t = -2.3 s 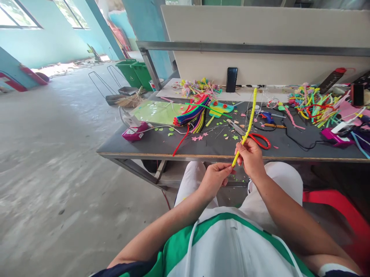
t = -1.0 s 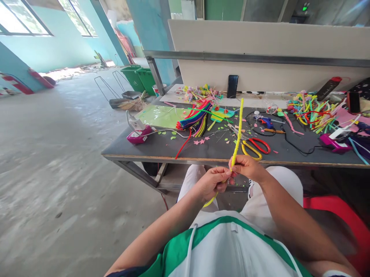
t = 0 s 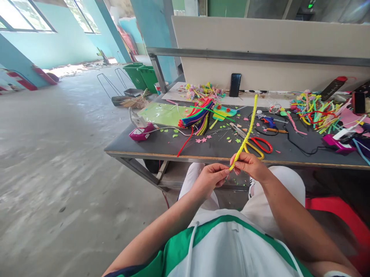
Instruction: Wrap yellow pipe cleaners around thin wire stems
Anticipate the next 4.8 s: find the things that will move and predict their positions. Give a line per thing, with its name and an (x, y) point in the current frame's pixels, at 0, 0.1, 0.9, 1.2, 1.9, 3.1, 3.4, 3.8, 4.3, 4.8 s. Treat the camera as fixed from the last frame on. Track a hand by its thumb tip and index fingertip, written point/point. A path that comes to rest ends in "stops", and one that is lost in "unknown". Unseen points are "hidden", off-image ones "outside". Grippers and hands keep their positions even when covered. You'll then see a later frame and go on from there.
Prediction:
wire stem wrapped in yellow pipe cleaner: (250, 132) (251, 132) (247, 130) (250, 129) (255, 133) (263, 208) (271, 204) (246, 171) (251, 189) (243, 183)
yellow pipe cleaner: hidden hidden hidden hidden hidden hidden (191, 153) (220, 149) (208, 160) (191, 131)
left hand: (230, 170)/(230, 173) (231, 171)/(230, 173) (229, 176)/(230, 178) (227, 174)/(230, 175) (230, 165)/(230, 166) (231, 173)/(232, 179) (241, 164)/(245, 168) (217, 150)/(221, 149) (235, 159)/(237, 162) (229, 157)/(224, 161)
right hand: (235, 164)/(231, 164) (235, 164)/(232, 165) (234, 168)/(231, 168) (233, 165)/(230, 165) (233, 160)/(232, 162) (263, 180)/(250, 183) (236, 177)/(240, 179) (250, 157)/(245, 156) (247, 158)/(242, 157) (232, 163)/(231, 164)

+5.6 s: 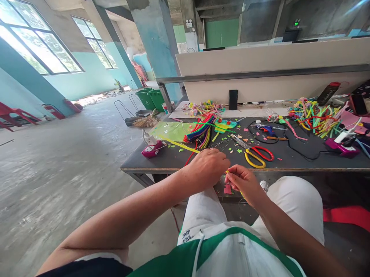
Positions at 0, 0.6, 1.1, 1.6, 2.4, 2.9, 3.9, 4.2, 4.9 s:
wire stem wrapped in yellow pipe cleaner: (241, 195) (243, 197) (241, 198) (241, 201) (239, 200) (233, 194) (258, 129) (265, 132) (264, 135)
yellow pipe cleaner: (191, 149) (187, 152) (183, 156) (182, 160) (179, 160) (174, 163) (209, 217) (219, 213) hidden
left hand: (222, 168)/(220, 172) (221, 168)/(219, 170) (220, 168)/(217, 171) (219, 167)/(217, 169) (216, 168)/(213, 170) (210, 168)/(212, 168) (235, 176)/(233, 183) (245, 176)/(247, 182) (242, 174)/(243, 178)
right hand: (228, 173)/(227, 176) (227, 172)/(227, 175) (225, 172)/(222, 175) (224, 170)/(221, 176) (221, 173)/(218, 176) (218, 171)/(218, 174) (239, 172)/(233, 165) (247, 169)/(246, 173) (243, 168)/(244, 172)

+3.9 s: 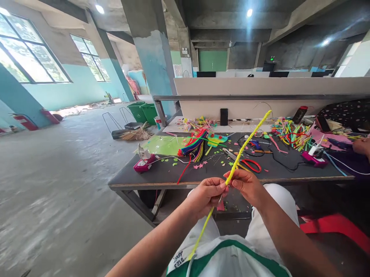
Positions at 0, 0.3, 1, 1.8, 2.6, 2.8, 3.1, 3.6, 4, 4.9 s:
wire stem wrapped in yellow pipe cleaner: (245, 145) (251, 146) (251, 149) (251, 156) (250, 157) (252, 157) (250, 157) (250, 157) (253, 158) (248, 161)
yellow pipe cleaner: (205, 225) (214, 222) hidden hidden hidden hidden hidden hidden hidden hidden
left hand: (227, 185)/(226, 192) (236, 185)/(238, 191) (234, 184)/(235, 188) (233, 187)/(234, 190) (236, 189)/(235, 192) (236, 189)/(235, 193) (237, 190)/(235, 193) (236, 191)/(233, 195) (233, 189)/(235, 192) (229, 194)/(230, 194)
right hand: (231, 182)/(226, 176) (238, 179)/(237, 182) (234, 179)/(235, 183) (237, 184)/(235, 186) (237, 183)/(239, 187) (236, 183)/(238, 188) (235, 184)/(237, 188) (234, 186)/(234, 189) stops

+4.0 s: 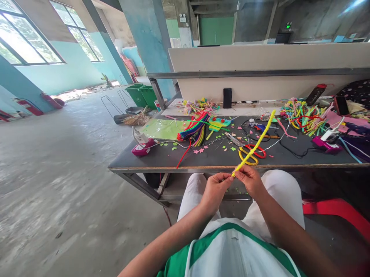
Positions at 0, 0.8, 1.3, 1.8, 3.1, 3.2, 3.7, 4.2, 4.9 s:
wire stem wrapped in yellow pipe cleaner: (258, 142) (252, 145) (248, 148) (267, 147) (233, 153) (232, 153) (212, 139) (215, 140) (197, 151)
yellow pipe cleaner: hidden hidden (210, 205) (228, 211) hidden hidden hidden hidden hidden
left hand: (235, 176)/(236, 179) (230, 180)/(231, 180) (227, 175)/(225, 176) (232, 178)/(232, 184) (214, 186)/(220, 183) (214, 186)/(220, 185) (218, 185)/(217, 189) (221, 183)/(220, 186) (217, 182)/(219, 184)
right hand: (235, 173)/(234, 175) (234, 173)/(233, 173) (233, 173)/(232, 174) (232, 172)/(230, 173) (221, 180)/(220, 182) (220, 182)/(220, 183) (218, 180)/(221, 184) (219, 186)/(220, 181) (221, 183)/(219, 184)

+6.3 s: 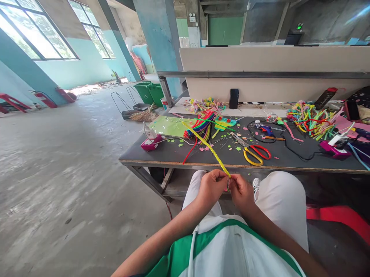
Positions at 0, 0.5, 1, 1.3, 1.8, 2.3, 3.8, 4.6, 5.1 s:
wire stem wrapped in yellow pipe cleaner: (210, 147) (214, 146) (211, 145) (216, 141) (216, 142) (211, 143) (218, 143) (219, 137) (266, 159)
yellow pipe cleaner: hidden hidden hidden (208, 202) (208, 198) hidden (211, 199) (203, 193) (199, 189)
right hand: (230, 180)/(227, 179) (230, 178)/(227, 180) (230, 181)/(230, 182) (230, 183)/(228, 185) (228, 184)/(226, 188) (227, 182)/(225, 181) (233, 181)/(228, 182) (231, 180)/(226, 179) (239, 173)/(239, 174)

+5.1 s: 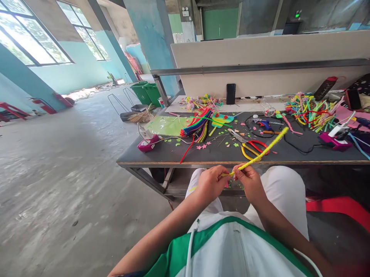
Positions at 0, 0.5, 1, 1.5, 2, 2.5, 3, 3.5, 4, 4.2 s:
wire stem wrapped in yellow pipe cleaner: (262, 154) (272, 149) (258, 144) (246, 147) (248, 147) (256, 148) (267, 155) (281, 166) (265, 157) (268, 159)
yellow pipe cleaner: (195, 188) (199, 181) (199, 181) (198, 179) (196, 177) (195, 176) (200, 174) (195, 175) (207, 199) (213, 211)
left hand: (229, 177)/(229, 177) (229, 179)/(229, 181) (229, 180)/(230, 183) (231, 180)/(229, 186) (233, 177)/(230, 184) (226, 177)/(226, 183) (226, 180)/(225, 183) (226, 183)/(228, 182) (232, 184)/(227, 190) (231, 186)/(227, 190)
right hand: (235, 170)/(235, 170) (237, 172)/(235, 173) (233, 174)/(234, 176) (234, 173)/(234, 175) (234, 171)/(235, 173) (231, 172)/(230, 174) (230, 175)/(231, 177) (231, 179)/(232, 181) (232, 187)/(234, 187) (232, 187)/(234, 188)

